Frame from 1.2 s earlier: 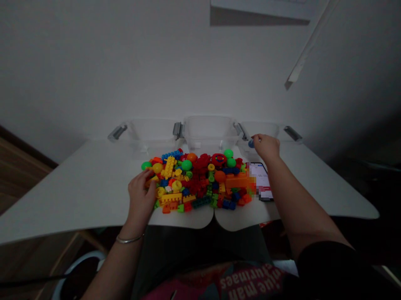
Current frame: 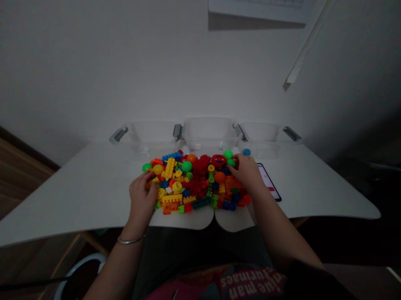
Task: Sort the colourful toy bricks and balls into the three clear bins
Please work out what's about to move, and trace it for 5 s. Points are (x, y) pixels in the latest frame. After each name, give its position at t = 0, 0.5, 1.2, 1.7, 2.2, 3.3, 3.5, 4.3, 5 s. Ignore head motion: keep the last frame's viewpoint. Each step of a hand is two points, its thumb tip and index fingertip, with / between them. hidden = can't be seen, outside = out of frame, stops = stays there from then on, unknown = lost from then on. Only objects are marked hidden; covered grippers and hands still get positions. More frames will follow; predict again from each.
green round toy: (231, 163) (232, 161) (262, 133) (254, 138) (247, 153) stops
green round toy: (228, 155) (228, 155) (228, 155) (228, 155) (228, 155) (229, 154) (229, 154) (232, 150) (257, 134)
right hand: (229, 165)/(231, 160) (231, 164)/(232, 159) (261, 133)/(265, 127) (253, 138)/(253, 133) (254, 139)/(254, 141) (231, 158)/(227, 151) (230, 159)/(227, 150) (231, 154)/(233, 146) (257, 134)/(259, 129)

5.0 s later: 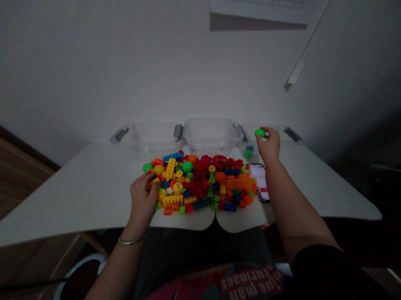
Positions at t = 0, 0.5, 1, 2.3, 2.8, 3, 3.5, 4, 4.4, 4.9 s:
green round toy: (260, 133) (279, 153) stops
orange round toy: (221, 178) (221, 178) (221, 178) (223, 173) (260, 134) (264, 131) (247, 146) stops
right hand: (259, 135)/(260, 129) (256, 138)/(253, 137) (254, 139)/(252, 133) (221, 178)/(218, 168) (256, 137)/(261, 131) (259, 133)/(263, 127) (255, 139)/(252, 138) (256, 139)/(253, 135) (248, 143)/(243, 138) (220, 164)/(217, 157)

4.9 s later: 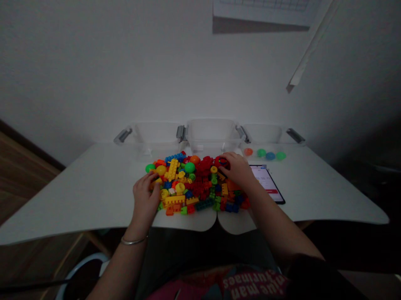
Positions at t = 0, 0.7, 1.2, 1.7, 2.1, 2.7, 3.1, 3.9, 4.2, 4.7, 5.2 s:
red round toy with dark markings: (221, 162) (224, 159) (230, 156) (227, 154) (228, 153) (226, 155) (217, 160) (213, 160) stops
left hand: (158, 182)/(158, 176) (157, 183)/(158, 177) (157, 183)/(157, 177) (157, 183)/(157, 177) (158, 183)/(159, 177) (158, 183)/(156, 173) (195, 171)/(203, 162) (207, 165)/(208, 164) (206, 165)/(207, 164) (204, 166)/(207, 165) (204, 162)/(207, 154)
right hand: (221, 166)/(219, 159) (224, 166)/(221, 152) (234, 165)/(224, 151) (228, 161)/(219, 160) (228, 161)/(217, 163) (229, 164)/(227, 146) (221, 169)/(219, 151) (219, 168)/(212, 152) (218, 169)/(212, 153) (217, 169)/(212, 153) (215, 168)/(217, 152)

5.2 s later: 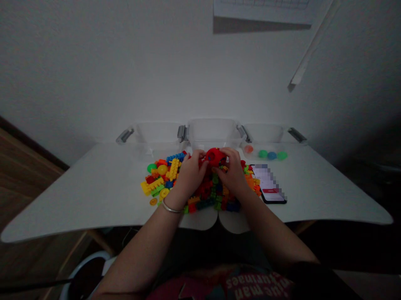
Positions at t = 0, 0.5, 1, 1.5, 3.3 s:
red round toy with dark markings: (215, 157) (207, 157) (207, 156) (206, 156) (226, 157)
left hand: (205, 161)/(208, 154) (208, 165)/(207, 147) (202, 163)/(207, 148) (201, 163)/(205, 149) (149, 164)/(147, 159)
right hand: (216, 167)/(218, 152) (214, 168)/(209, 156) (209, 164)/(205, 162) (208, 165)/(206, 161) (228, 163)/(220, 152)

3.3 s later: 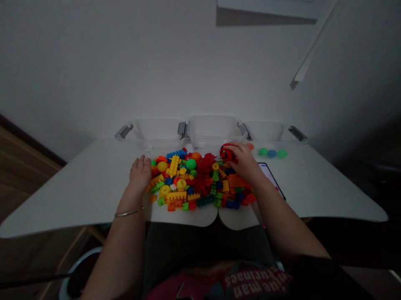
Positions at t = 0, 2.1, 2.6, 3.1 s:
red round toy with dark markings: (228, 153) (249, 143) stops
right hand: (230, 160)/(222, 148) (262, 131)/(260, 128) (221, 159)/(217, 154) (195, 165)/(193, 156)

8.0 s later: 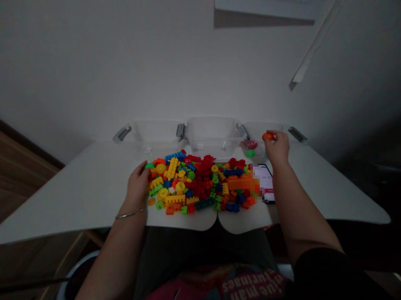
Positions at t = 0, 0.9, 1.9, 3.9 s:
orange round toy: (268, 137) hidden (264, 153) hidden
green round toy: (150, 166) (148, 166) (170, 157) (257, 152)
left hand: (149, 168)/(147, 162) (151, 168)/(145, 160) (172, 162)/(165, 150) (159, 172)/(158, 161)
right hand: (266, 137)/(266, 132) (254, 141)/(253, 133) (219, 164)/(215, 160) unknown

